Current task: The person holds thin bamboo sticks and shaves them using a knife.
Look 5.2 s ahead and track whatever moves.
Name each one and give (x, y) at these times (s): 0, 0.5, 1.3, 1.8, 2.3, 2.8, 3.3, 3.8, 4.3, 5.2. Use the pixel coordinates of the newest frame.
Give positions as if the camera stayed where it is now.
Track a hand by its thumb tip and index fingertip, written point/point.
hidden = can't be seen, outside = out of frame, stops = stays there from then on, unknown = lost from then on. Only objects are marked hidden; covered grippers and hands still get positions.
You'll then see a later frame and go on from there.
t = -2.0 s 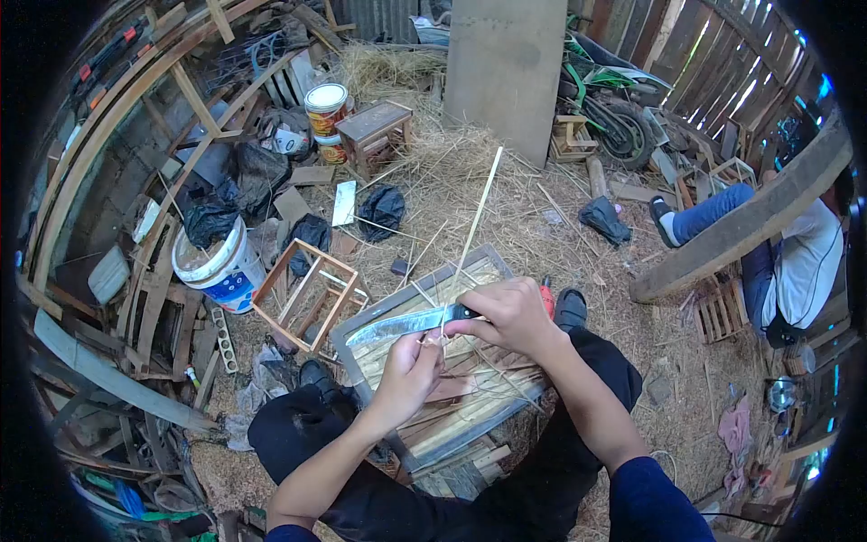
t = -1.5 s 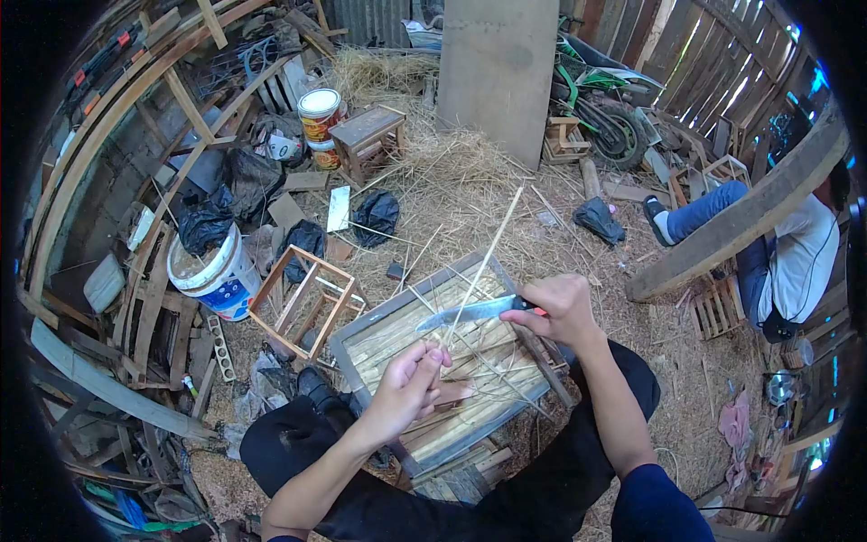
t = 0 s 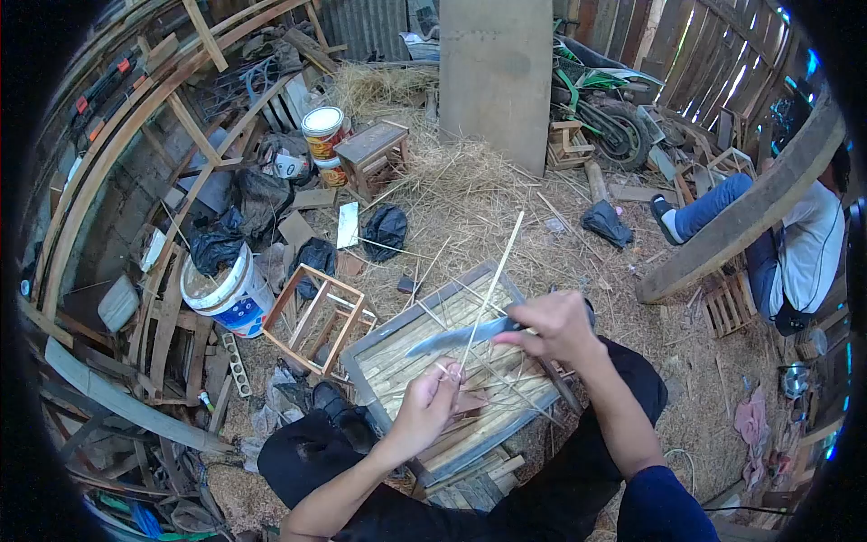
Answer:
knife with black handle: (477, 332) (464, 338) (450, 321) (451, 336) (429, 346) (427, 357) (522, 289) (430, 332) (458, 302) (495, 268)
thin bamboo stick: (481, 314) (433, 356) (433, 355) (414, 392) (414, 389) (412, 404) (388, 385) (435, 380) (442, 354) (411, 306)
left hand: (457, 368)/(463, 383) (426, 363)/(442, 374) (432, 366)/(438, 383) (424, 360)/(440, 362) (426, 355)/(437, 365) (431, 369)/(439, 385) (385, 383)/(395, 399) (450, 363)/(446, 341) (443, 373)/(440, 348) (413, 351)/(421, 337)
right hand: (497, 342)/(526, 325) (482, 344)/(511, 333) (472, 332)/(498, 316) (472, 345)/(502, 334) (452, 358)/(474, 343) (450, 364)/(471, 342) (535, 303)/(549, 293) (451, 354)/(462, 341) (469, 330)/(480, 325) (488, 301)/(493, 297)

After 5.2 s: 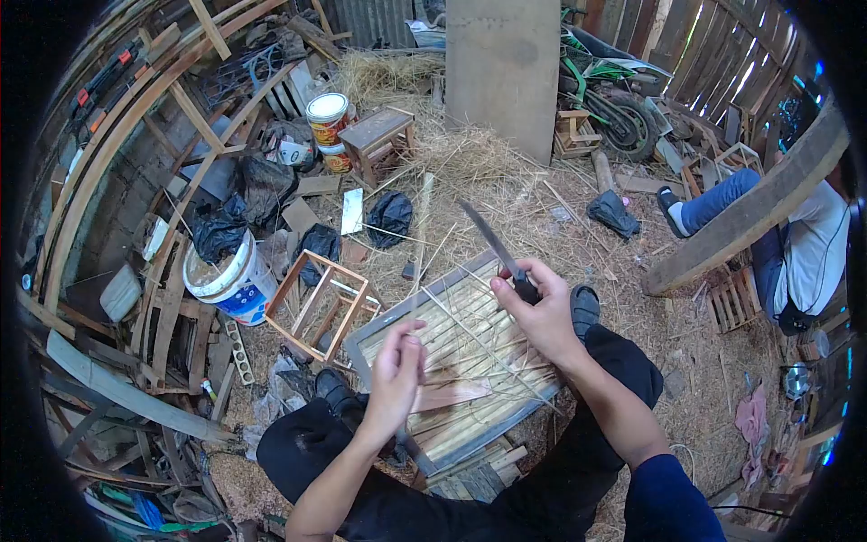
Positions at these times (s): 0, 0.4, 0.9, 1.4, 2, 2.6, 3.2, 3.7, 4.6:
knife with black handle: (503, 253) (440, 308) (451, 306) (510, 291) (416, 358) (451, 292) (418, 364) (452, 363) (432, 329)
thin bamboo stick: (416, 291) (436, 308) (454, 305) (503, 276) (477, 255) (422, 270) (462, 262) (507, 264) (402, 297)
left hand: (417, 338)/(426, 324) (426, 348)/(433, 343) (443, 364)/(450, 359) (450, 359)/(458, 365) (437, 354)/(444, 367) (395, 376)/(402, 395) (430, 362)/(439, 369) (461, 366)/(464, 376) (391, 355)/(405, 357)
right hand: (494, 288)/(500, 283) (447, 338)/(446, 326) (445, 334)/(446, 337) (489, 300)/(486, 300) (449, 367)/(462, 352) (470, 306)/(482, 294) (451, 366)/(465, 349) (484, 367)/(495, 343) (459, 339)/(473, 320)

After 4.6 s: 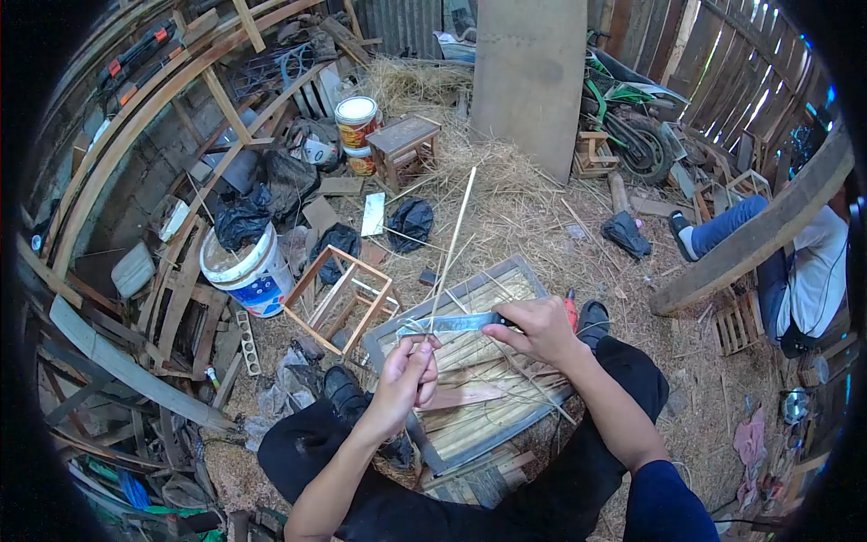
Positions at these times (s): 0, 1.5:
thin bamboo stick: (440, 289) (431, 350)

